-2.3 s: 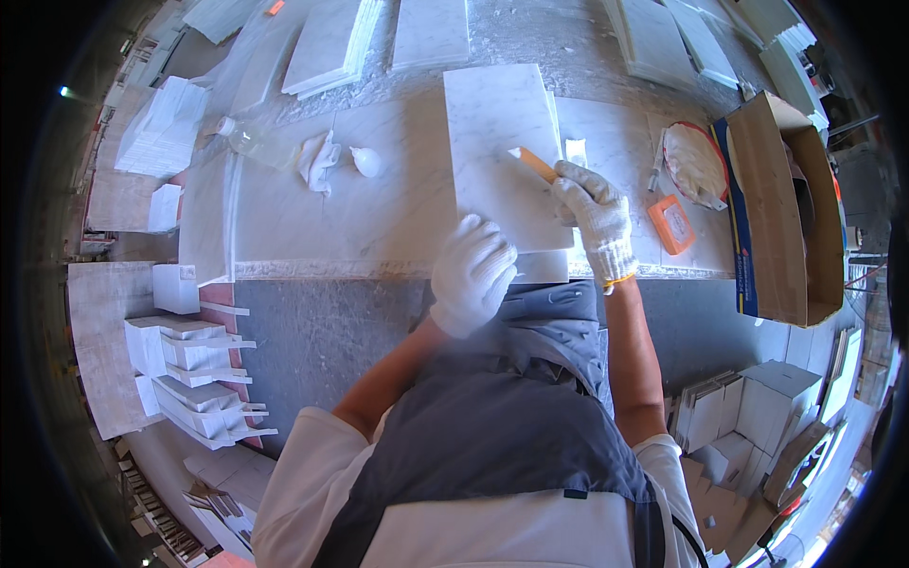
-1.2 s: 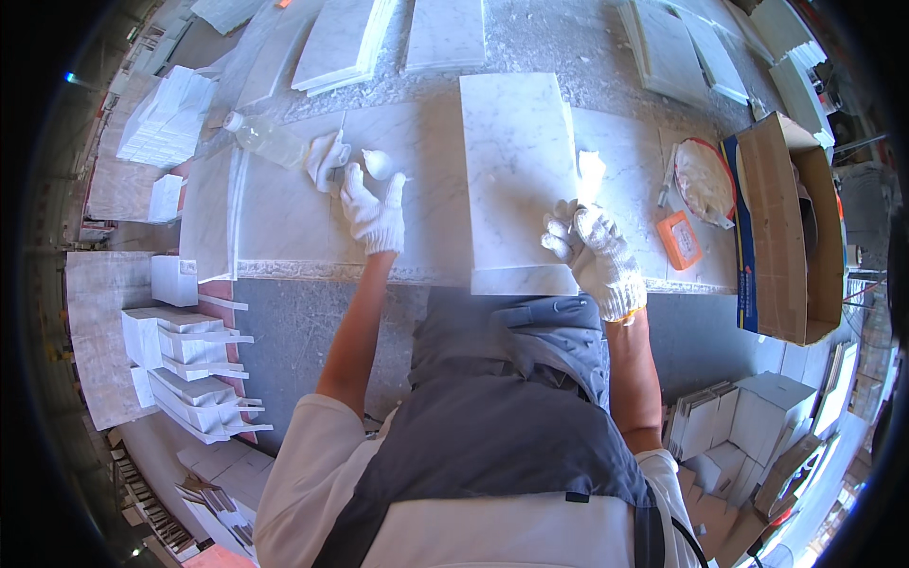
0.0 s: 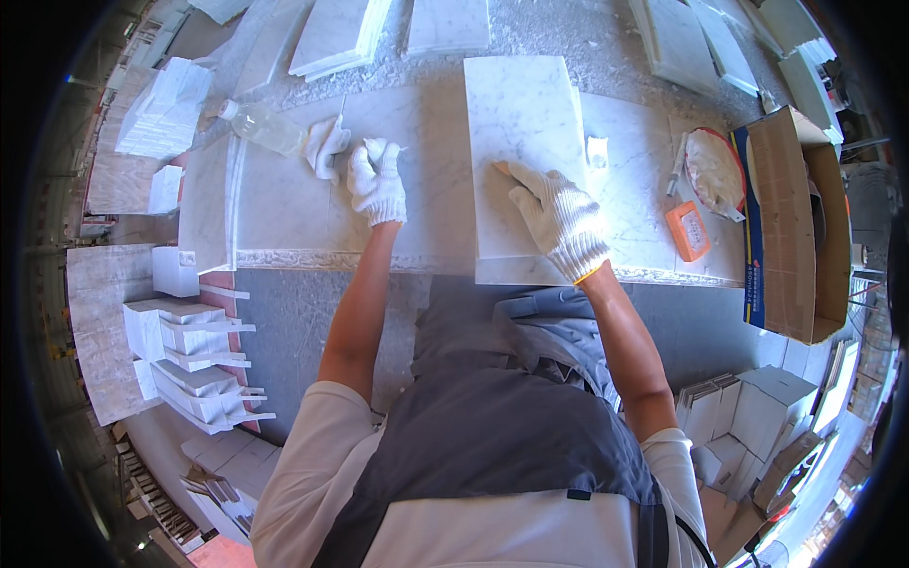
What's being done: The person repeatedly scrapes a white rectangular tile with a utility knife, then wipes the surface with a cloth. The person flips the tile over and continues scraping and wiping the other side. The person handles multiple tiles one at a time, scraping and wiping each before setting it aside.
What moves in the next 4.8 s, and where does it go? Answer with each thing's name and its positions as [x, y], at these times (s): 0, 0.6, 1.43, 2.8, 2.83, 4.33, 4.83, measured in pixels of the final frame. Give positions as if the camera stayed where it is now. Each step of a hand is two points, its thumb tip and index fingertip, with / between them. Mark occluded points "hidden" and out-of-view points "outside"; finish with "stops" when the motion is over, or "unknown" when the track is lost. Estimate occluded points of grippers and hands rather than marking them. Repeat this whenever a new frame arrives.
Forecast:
metal scraper blade: [511, 173] [510, 181] [508, 205] stops
small white glue bottle: [376, 149] [376, 151] [449, 173] [475, 166] stops
left hand: [391, 148]/[379, 150] [393, 148]/[379, 147] [444, 189]/[426, 159] [447, 173]/[452, 151] stops
right hand: [516, 195]/[509, 168] [521, 208]/[514, 176] [520, 239]/[520, 209] stops

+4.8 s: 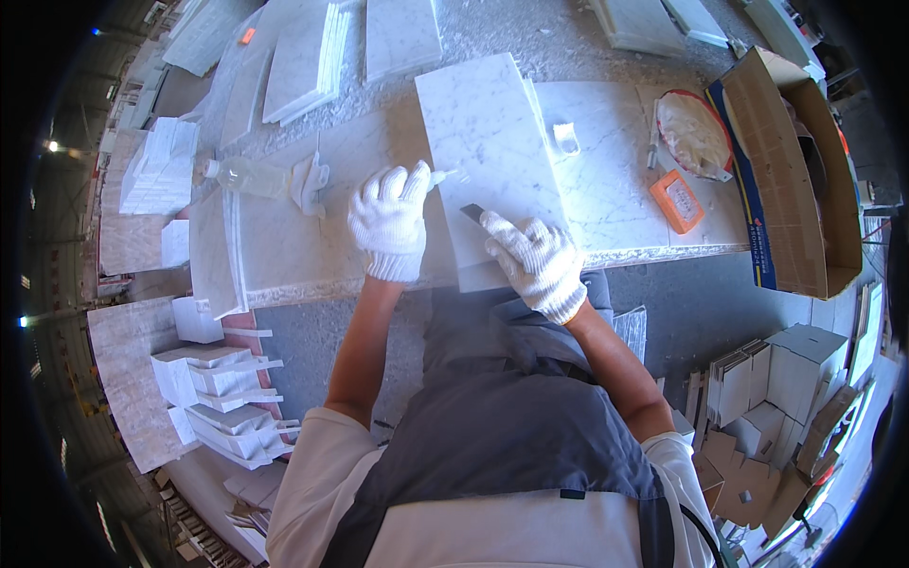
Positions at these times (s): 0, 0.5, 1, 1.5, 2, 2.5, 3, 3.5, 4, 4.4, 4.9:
metal scraper blade: [476, 214] [552, 189] [678, 149] [674, 147] [648, 128] [502, 102] [496, 101] [489, 105] [495, 113] [491, 115] [481, 134]
small white glue bottle: [429, 180] [381, 199] [379, 193] [383, 196] [387, 196] [382, 208] [382, 208] [385, 207] [381, 207] [384, 198] [424, 120]
left hand: [417, 190]/[421, 167] [396, 199]/[378, 183] [400, 194]/[373, 176] [405, 194]/[379, 177] [413, 195]/[380, 176] [405, 208]/[376, 191] [404, 208]/[378, 192] [407, 208]/[380, 189] [404, 208]/[378, 191] [407, 201]/[382, 181] [419, 131]/[416, 103]
right hand: [494, 248]/[485, 218] [560, 219]/[572, 184] [682, 161]/[686, 148] [677, 156]/[679, 144] [652, 141]/[654, 122] [509, 109]/[508, 97] [502, 120]/[499, 100] [498, 117]/[495, 99] [503, 131]/[499, 112] [496, 132]/[492, 113] [490, 164]/[488, 135]

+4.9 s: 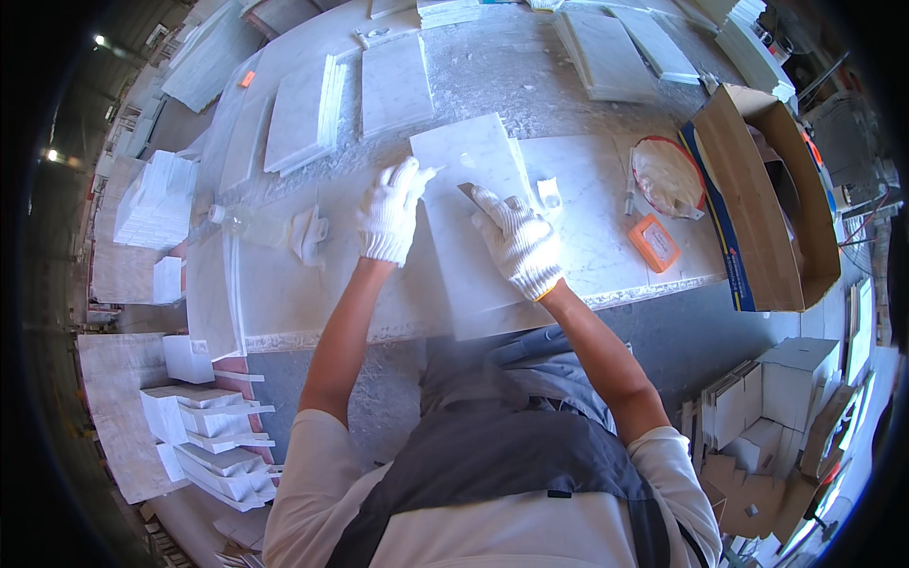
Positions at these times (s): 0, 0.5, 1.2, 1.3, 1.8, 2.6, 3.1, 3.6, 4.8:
metal scraper blade: [472, 193] [470, 194] [469, 194] [469, 194] [470, 194] [469, 193] [485, 186] [500, 224] [564, 243]
small white glue bottle: [419, 179] [428, 164] [431, 163] [431, 163] [433, 163] [428, 164] [361, 225] [362, 232] [364, 232]
left hand: [414, 189]/[411, 162] [420, 169]/[429, 146] [421, 168]/[430, 147] [422, 168]/[430, 146] [423, 169]/[431, 147] [418, 171]/[422, 149] [374, 224]/[359, 216] [379, 234]/[350, 224] [458, 247]/[443, 217]
right hand: [480, 221]/[478, 194] [478, 220]/[479, 194] [480, 222]/[480, 193] [479, 222]/[481, 194] [480, 221]/[480, 195] [479, 222]/[482, 195] [497, 214]/[499, 184] [510, 255]/[516, 216] [560, 264]/[558, 249]

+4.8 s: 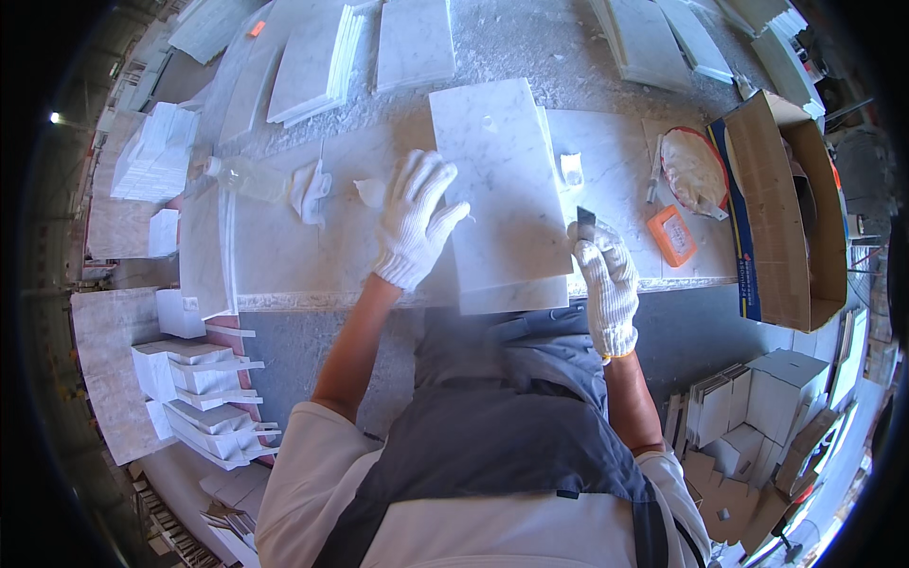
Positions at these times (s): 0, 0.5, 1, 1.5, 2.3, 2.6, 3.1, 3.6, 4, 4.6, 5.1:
metal scraper blade: [585, 224] [564, 196] [500, 206] [493, 206] [454, 198] [561, 194] [552, 180] [492, 128] [473, 121] [534, 176] [537, 179]
left hand: [472, 216]/[458, 182] [491, 248]/[481, 194] [472, 262]/[441, 223] [473, 260]/[443, 227] [467, 260]/[447, 230] [484, 244]/[462, 202] [494, 167]/[480, 127] [485, 215]/[446, 180] [485, 206]/[446, 173] [465, 113]/[443, 84] [480, 101]/[455, 82]
right hand: [579, 246]/[578, 230] [572, 230]/[571, 203] [510, 237]/[513, 199] [491, 238]/[495, 195] [455, 226]/[449, 185] [559, 223]/[570, 191] [551, 213]/[564, 178] [494, 156]/[500, 124] [475, 147]/[480, 120] [529, 217]/[545, 180] [531, 215]/[550, 181]

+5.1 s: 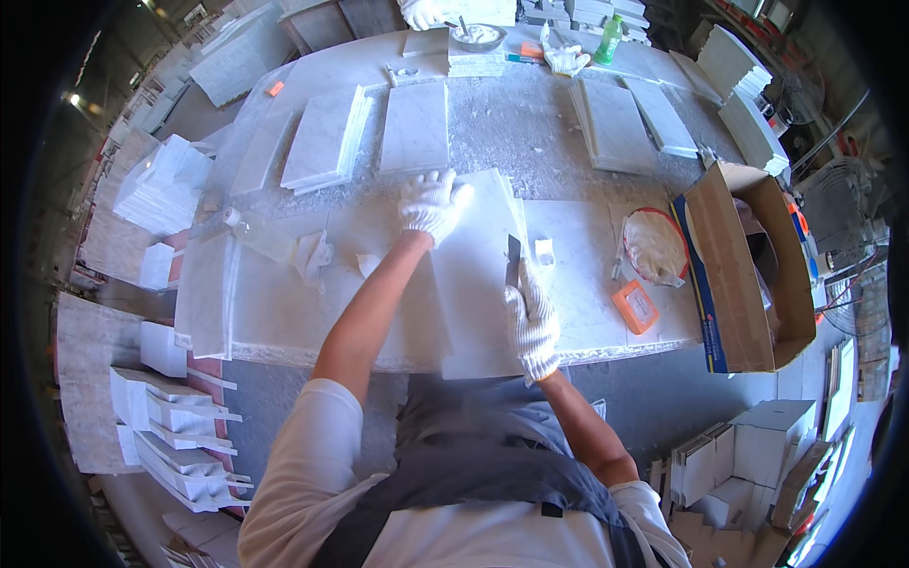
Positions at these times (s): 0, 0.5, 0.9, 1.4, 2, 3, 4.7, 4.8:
metal scraper blade: [513, 261] [562, 280] [595, 314] [541, 343] [552, 359] [589, 334] [579, 336] [580, 337]
left hand: [468, 191]/[448, 172] [518, 307]/[518, 261] [531, 403]/[536, 388] [534, 373]/[534, 364] [544, 386]/[545, 378] [581, 353]/[578, 356] stops
right hand: [507, 292]/[524, 263] [553, 318]/[570, 291] [588, 352]/[594, 321] [542, 384]/[545, 358] [675, 297]/[694, 283] [611, 343]/[614, 330] [595, 342]/[595, 327] [600, 339]/[600, 323]

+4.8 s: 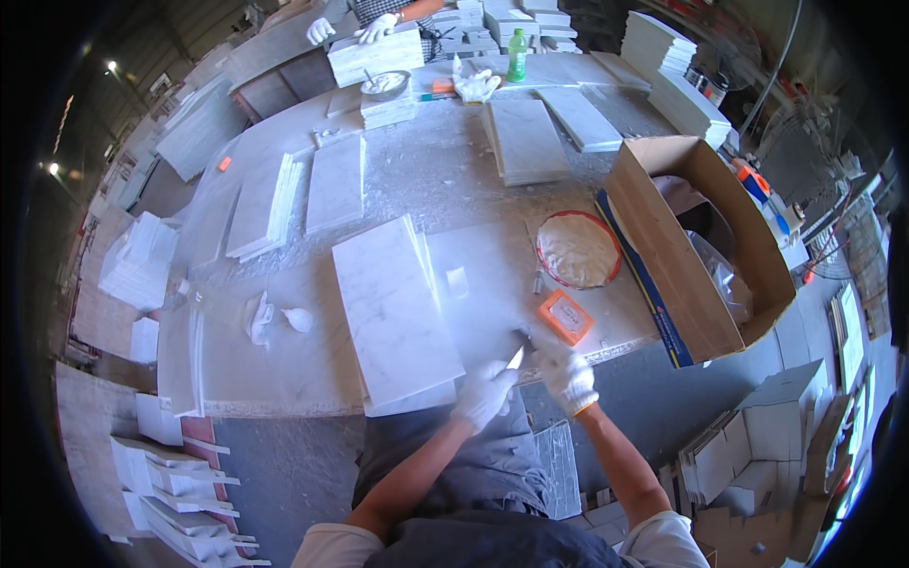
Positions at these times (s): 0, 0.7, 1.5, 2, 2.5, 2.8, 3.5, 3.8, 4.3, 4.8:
metal scraper blade: [516, 359] [520, 348] [520, 348] [530, 365] [531, 354] [525, 353] [531, 356] [536, 336] [547, 293] [547, 274]
metal scraper blade: [528, 341] [518, 349] [518, 350] [545, 349] [546, 347] [544, 352] [547, 357] [585, 344] [613, 301] [597, 265]
left hand: [515, 373]/[516, 380] [514, 368]/[516, 370] [518, 363]/[516, 371] [524, 375]/[518, 364] [510, 365]/[512, 359] [503, 367]/[511, 358] [513, 371]/[515, 356] [533, 379]/[530, 361] [537, 297]/[535, 297] [547, 247]/[534, 243]
right hand: [538, 358]/[537, 342] [533, 365]/[533, 349] [529, 366]/[532, 351] [557, 369]/[557, 353] [555, 367]/[559, 348] [549, 372]/[550, 356] [554, 376]/[557, 360] [589, 365]/[603, 343] [624, 323]/[625, 309] [602, 264]/[601, 260]

